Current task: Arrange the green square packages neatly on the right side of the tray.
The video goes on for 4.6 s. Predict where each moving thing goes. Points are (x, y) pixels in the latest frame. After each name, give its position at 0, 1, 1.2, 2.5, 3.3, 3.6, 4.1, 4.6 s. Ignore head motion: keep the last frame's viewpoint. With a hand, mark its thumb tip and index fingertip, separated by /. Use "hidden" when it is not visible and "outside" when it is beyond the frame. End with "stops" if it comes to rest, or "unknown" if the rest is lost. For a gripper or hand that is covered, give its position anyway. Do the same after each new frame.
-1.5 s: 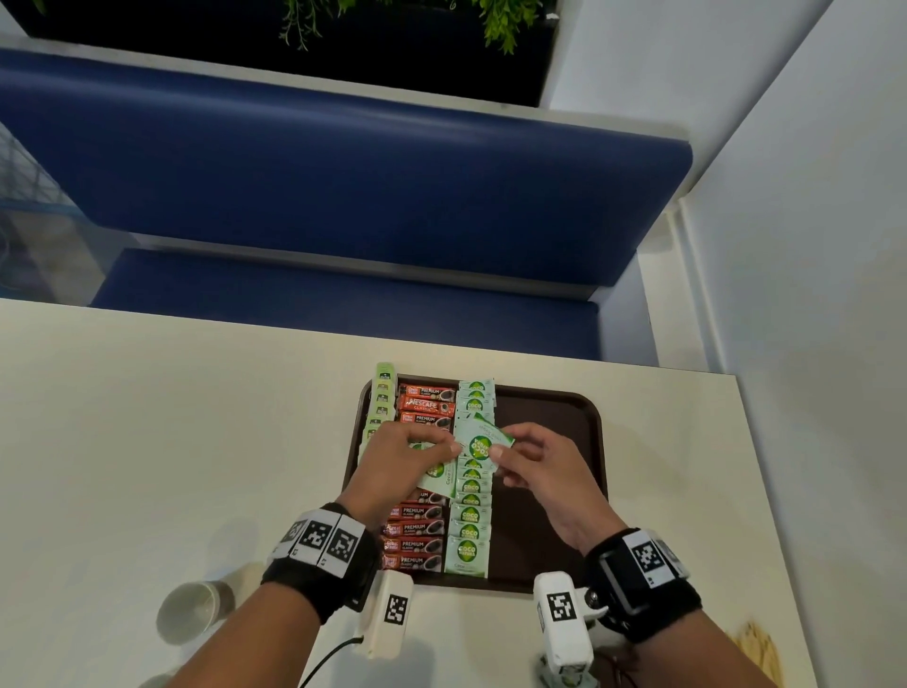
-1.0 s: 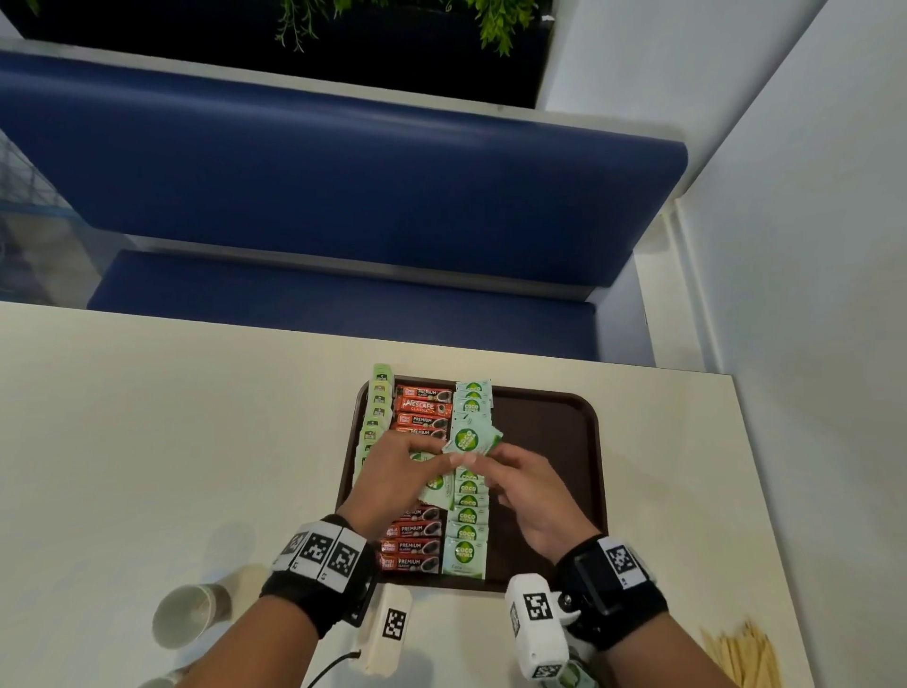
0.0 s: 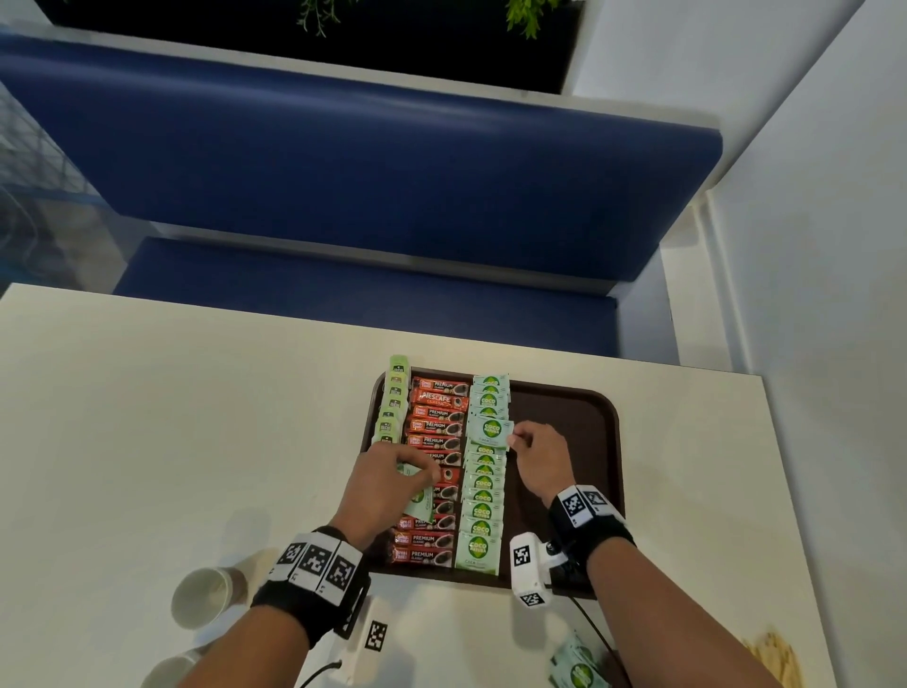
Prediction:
green square packet: hidden hidden (461, 442) (492, 436) (488, 447) stops
green square packet: hidden hidden hidden hidden hidden hidden (472, 433) (505, 412)
small stack of green square packets: (417, 495) (431, 470) (442, 450) (423, 455) (416, 458) (438, 449) (447, 460) (425, 449)
left hand: (438, 468)/(437, 472) (440, 438)/(446, 440) (456, 431)/(472, 411) (424, 445)/(441, 433) (420, 445)/(437, 436) (443, 448)/(454, 412) (465, 425)/(462, 427) (438, 424)/(439, 429)
right hand: (511, 439)/(504, 440) (498, 428)/(505, 433) (470, 451)/(475, 446) (512, 438)/(509, 440) (508, 450)/(514, 451) (503, 436)/(507, 437) (492, 432)/(489, 425) (523, 420)/(517, 421)

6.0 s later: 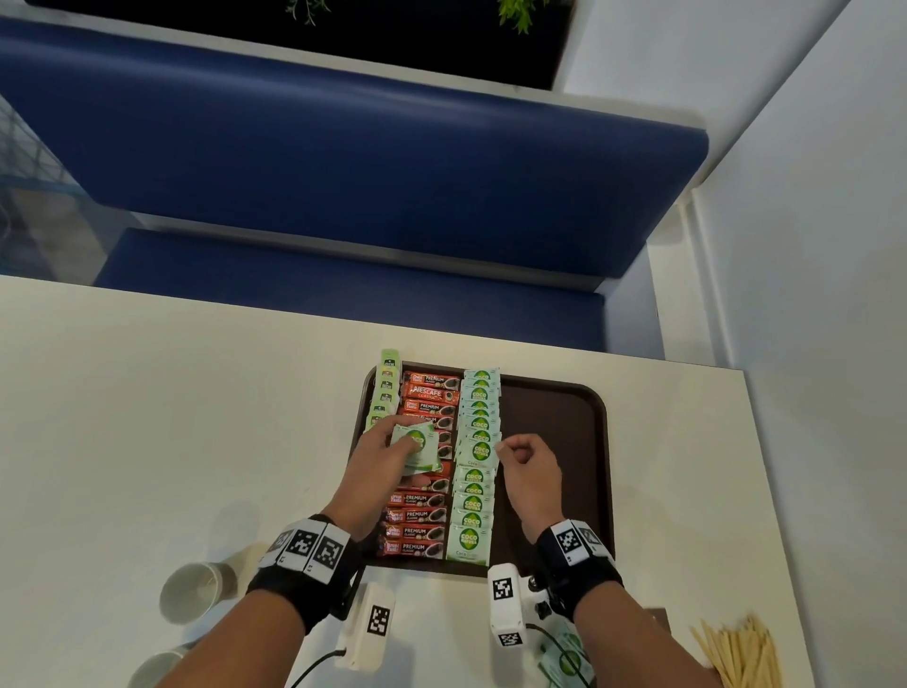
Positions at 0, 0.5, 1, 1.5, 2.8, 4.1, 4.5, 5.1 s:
green square packet: hidden (460, 432) (486, 450) (475, 464) hidden hidden hidden hidden
small stack of green square packets: (417, 445) (430, 448) (412, 452) (410, 459) (466, 450) (475, 474) stops
left hand: (415, 440)/(423, 426) (446, 435)/(437, 418) (415, 442)/(418, 430) (413, 449)/(416, 437) (460, 455)/(459, 442) (459, 486)/(454, 480) (445, 466)/(447, 467) (465, 455)/(464, 416)
right hand: (500, 445)/(503, 447) (470, 450)/(472, 445) (505, 454)/(503, 455) (492, 465)/(493, 470) (484, 454)/(486, 448) (493, 482)/(496, 478) (518, 470)/(518, 452) (504, 468)/(522, 433)

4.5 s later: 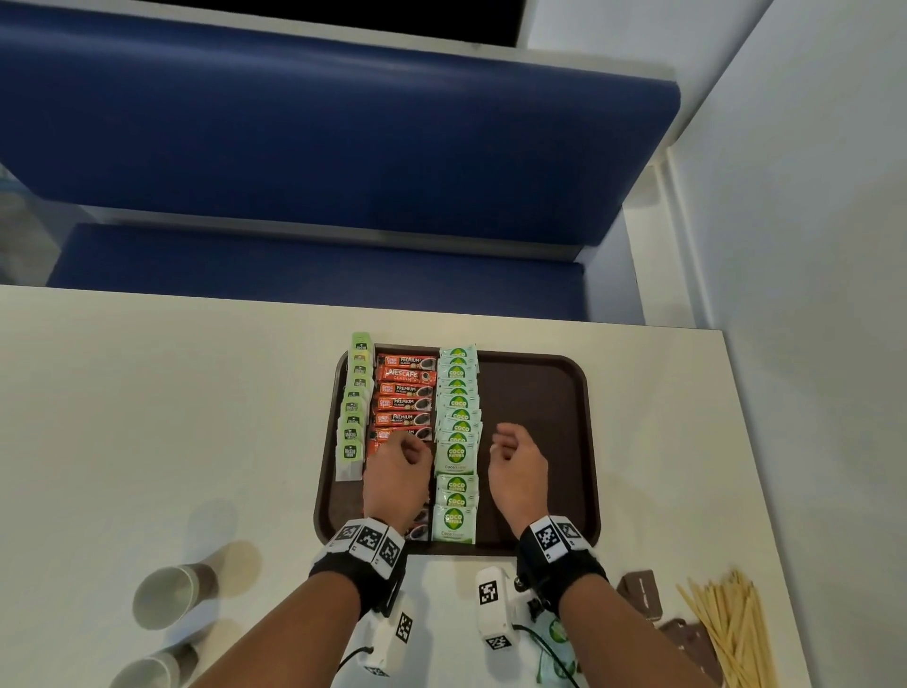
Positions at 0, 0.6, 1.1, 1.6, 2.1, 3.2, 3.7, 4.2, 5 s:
bunch of green square packets: (554, 650) (554, 650) (554, 650) (554, 650) (554, 650) outside outside outside (423, 508)
left hand: (424, 448)/(426, 449) (443, 435)/(440, 396) (438, 436)/(427, 398) (440, 438)/(432, 396) (429, 446)/(426, 411) (566, 647)/(584, 605) (520, 636)/(530, 611) (507, 644)/(520, 628) (445, 463)/(432, 441)
right hand: (499, 446)/(499, 428) (484, 445)/(501, 408) (476, 440)/(498, 406) (477, 441)/(493, 405) (563, 472)/(572, 443) (552, 675)/(578, 685) (522, 671)/outside (512, 651)/(533, 644) (468, 483)/(468, 478)

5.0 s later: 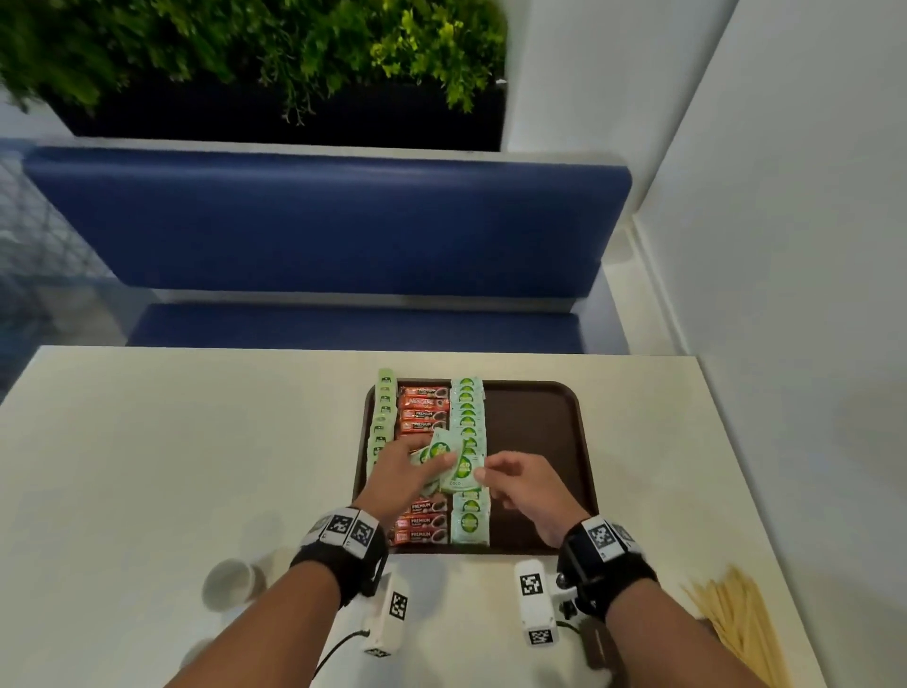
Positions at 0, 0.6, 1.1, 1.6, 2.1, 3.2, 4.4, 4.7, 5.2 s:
bunch of green square packets: (439, 455) (411, 446) (414, 452) (415, 452) (416, 453) (427, 454) (404, 469) (401, 471) (427, 473)
green square packet: hidden hidden hidden hidden hidden (459, 462) (469, 491) stops
left hand: (457, 452)/(446, 442) (424, 450)/(418, 448) (426, 457)/(419, 455) (426, 458)/(420, 456) (427, 460)/(421, 457) (444, 458)/(441, 455) (423, 470)/(416, 465) (420, 471)/(413, 466) (448, 470)/(455, 464)
right hand: (477, 472)/(477, 470) (499, 472)/(496, 471) (488, 485)/(486, 485) (493, 485)/(496, 488) (499, 480)/(496, 482) (474, 465)/(479, 466) (488, 498)/(490, 501) (487, 502)/(492, 503) (476, 452)/(468, 455)

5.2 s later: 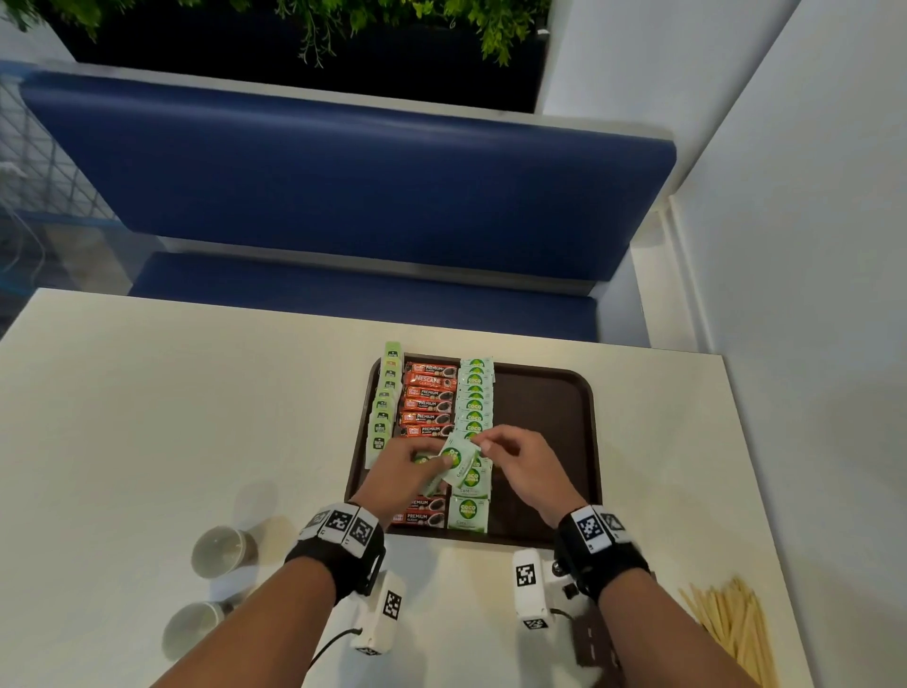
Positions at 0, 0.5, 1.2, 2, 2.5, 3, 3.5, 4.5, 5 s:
bunch of green square packets: (429, 464) (422, 467) (418, 476) (423, 471) (477, 429) (473, 442) (470, 475) stops
green square packet: (456, 457) (463, 468) (469, 511) stops
left hand: (451, 457)/(459, 451) (443, 460)/(453, 448) (421, 469)/(426, 454) (425, 464)/(419, 452) (459, 425)/(463, 422) (463, 432)/(463, 422) (453, 480)/(449, 470) (450, 478)/(446, 472) (527, 464)/(535, 461)
right hand: (482, 441)/(473, 443) (479, 472)/(482, 476) (494, 515)/(488, 521) (487, 498)/(494, 501) (489, 440)/(490, 435) (493, 447)/(494, 443) (488, 480)/(489, 477) (491, 487)/(498, 484) (556, 586)/(557, 583)

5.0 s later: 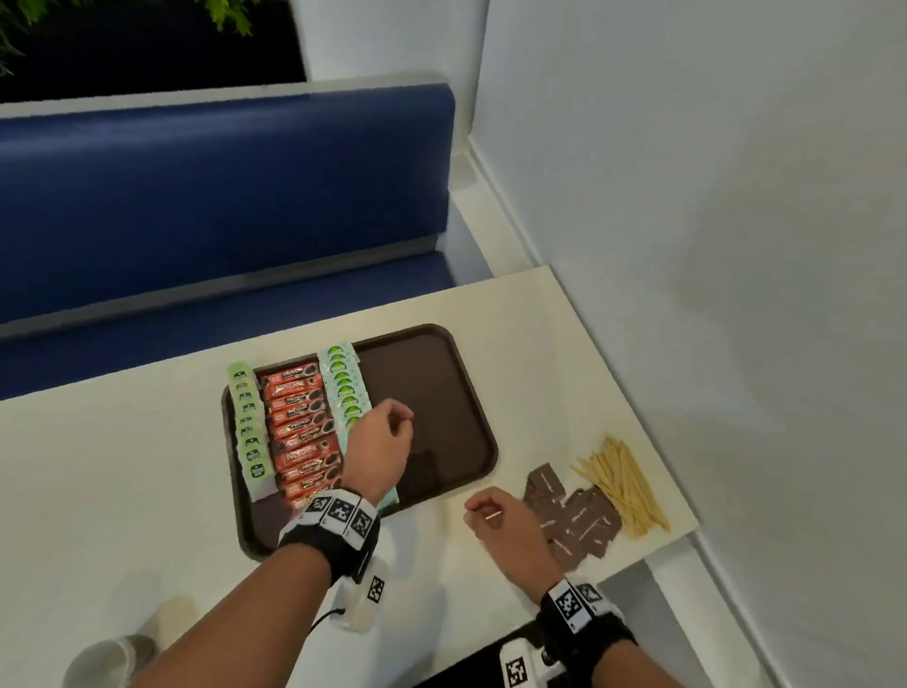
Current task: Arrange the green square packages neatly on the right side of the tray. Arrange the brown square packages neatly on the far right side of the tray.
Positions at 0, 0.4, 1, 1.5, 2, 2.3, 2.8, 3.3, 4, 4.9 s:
stack of brown square packets: (561, 539) (561, 539) (564, 542) (556, 530) (542, 520) (536, 518) (494, 467) (422, 406) (389, 361) (318, 364)
left hand: (405, 423)/(412, 417) (536, 507)/(533, 493) (554, 520)/(526, 482) (548, 519)/(529, 501) (541, 521)/(520, 522) (536, 514)/(522, 512) (496, 450)/(486, 459) (427, 398)/(429, 399) (402, 351)/(398, 348) (337, 348)/(332, 339)
right hand: (469, 515)/(468, 512) (584, 570)/(602, 565) (550, 555)/(581, 560) (542, 519)/(545, 544) (525, 538)/(523, 532) (521, 544)/(512, 522) (489, 477)/(472, 459) (417, 424)/(417, 406) (402, 366)/(403, 358) (378, 350)/(379, 342)

